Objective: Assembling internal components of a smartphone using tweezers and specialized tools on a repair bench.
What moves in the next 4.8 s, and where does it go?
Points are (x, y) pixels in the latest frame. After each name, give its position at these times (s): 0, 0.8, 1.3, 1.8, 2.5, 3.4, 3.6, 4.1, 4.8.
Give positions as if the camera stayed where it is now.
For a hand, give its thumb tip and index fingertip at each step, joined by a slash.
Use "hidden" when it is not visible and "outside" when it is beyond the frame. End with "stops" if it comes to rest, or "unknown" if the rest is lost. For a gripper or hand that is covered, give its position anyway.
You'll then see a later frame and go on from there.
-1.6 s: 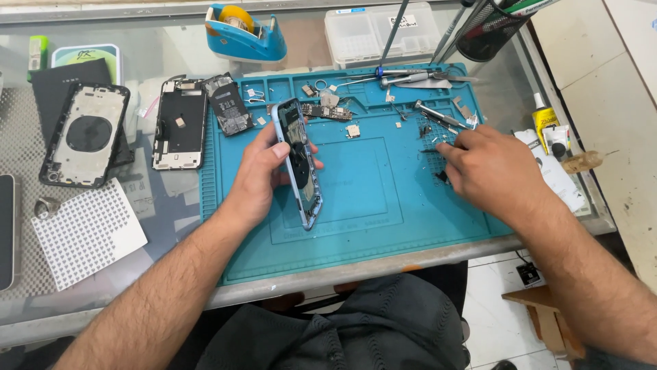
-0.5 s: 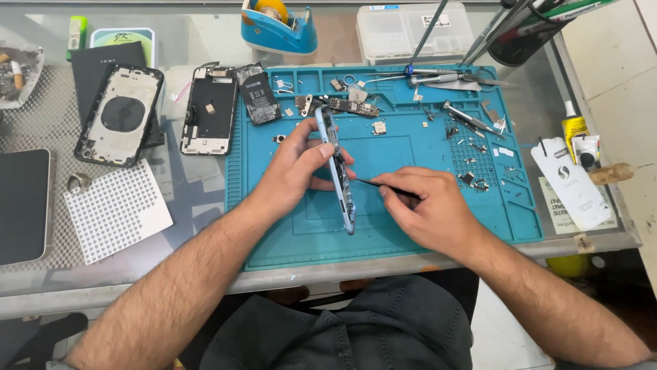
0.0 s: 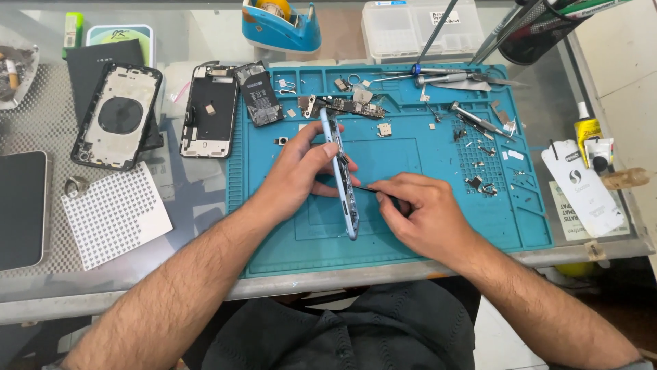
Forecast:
light blue phone housing: (340, 174) (338, 176) (328, 168) (278, 144) (298, 212) (315, 212) (319, 210) stops
black tweezers: (382, 192) (388, 189) (383, 185) (363, 182) (371, 187) (379, 166) (390, 162) (386, 183) (384, 197)
left hand: (338, 147)/(346, 132) (335, 154)/(346, 128) (322, 135)/(343, 146) (284, 99)/(301, 101) (294, 188)/(280, 157) (308, 189)/(288, 160) (329, 190)/(290, 163) (341, 175)/(337, 170) (354, 181)/(362, 181)
right hand: (381, 195)/(368, 189) (391, 192)/(380, 185) (384, 188)/(378, 180) (367, 185)/(364, 177) (375, 188)/(365, 180) (374, 174)/(369, 171) (376, 171)/(372, 169) (376, 179)/(375, 179) (375, 175)/(376, 176)

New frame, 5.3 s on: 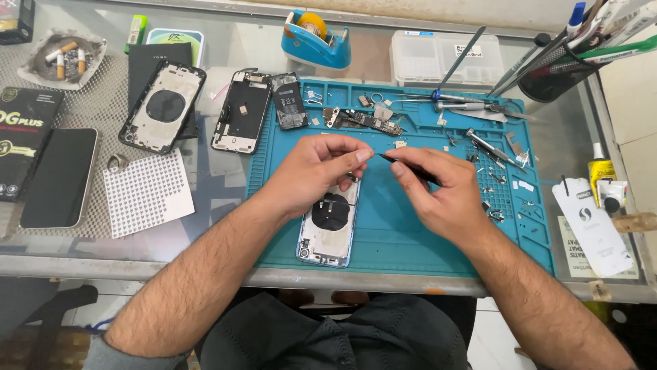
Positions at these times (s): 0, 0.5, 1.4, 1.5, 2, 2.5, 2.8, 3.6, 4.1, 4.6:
black tweezers: (411, 169) (405, 168) (406, 171) (406, 171) (403, 176) (395, 178) (394, 179) (391, 176) (396, 165) (402, 164)
left hand: (362, 156)/(370, 154) (363, 155)/(369, 154) (366, 158)/(371, 152) (364, 158)/(370, 152) (364, 161)/(371, 154) (365, 164)/(372, 163) (367, 163)/(374, 165) (365, 159)/(372, 162) (355, 189)/(303, 191) (363, 211)/(305, 179)
right hand: (397, 160)/(388, 153) (390, 161)/(384, 152) (392, 160)/(382, 156) (391, 160)/(381, 156) (387, 166)/(377, 161) (385, 172)/(373, 168) (384, 172)/(373, 170) (386, 171)/(376, 170) (394, 160)/(386, 158) (401, 161)/(393, 158)

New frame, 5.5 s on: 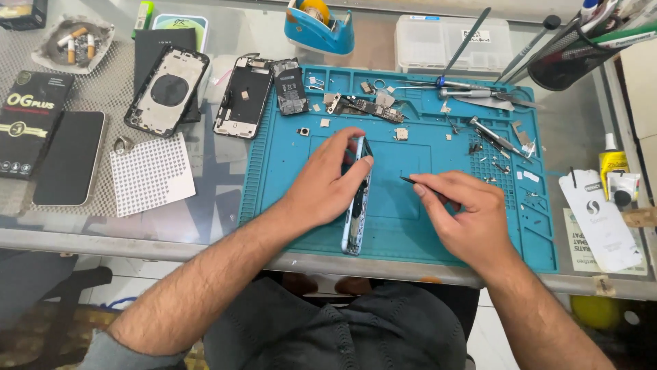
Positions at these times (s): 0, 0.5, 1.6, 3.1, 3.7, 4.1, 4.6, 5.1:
light blue phone housing: (357, 195) (351, 193) (350, 182) stops
black tweezers: (427, 189) (422, 201) (381, 216) stops
left hand: (369, 159)/(363, 136) (339, 153)/(358, 137) (365, 138)/(368, 129) stops
right hand: (418, 183)/(409, 178) (411, 196)/(405, 192) (375, 215)/(365, 210) (375, 217)/(367, 211) stops

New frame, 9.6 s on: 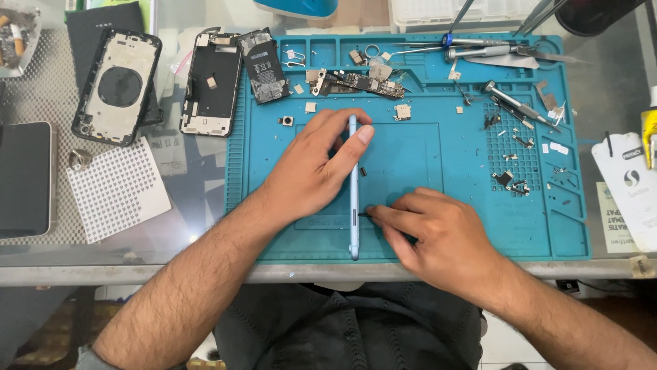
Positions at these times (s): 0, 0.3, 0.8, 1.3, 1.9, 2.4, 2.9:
left hand: (368, 131)/(370, 119) (369, 130)/(374, 108) (377, 162)/(371, 112) (372, 160)/(372, 112) (372, 161)/(373, 113) (370, 160)/(375, 110) (369, 160)/(376, 107)

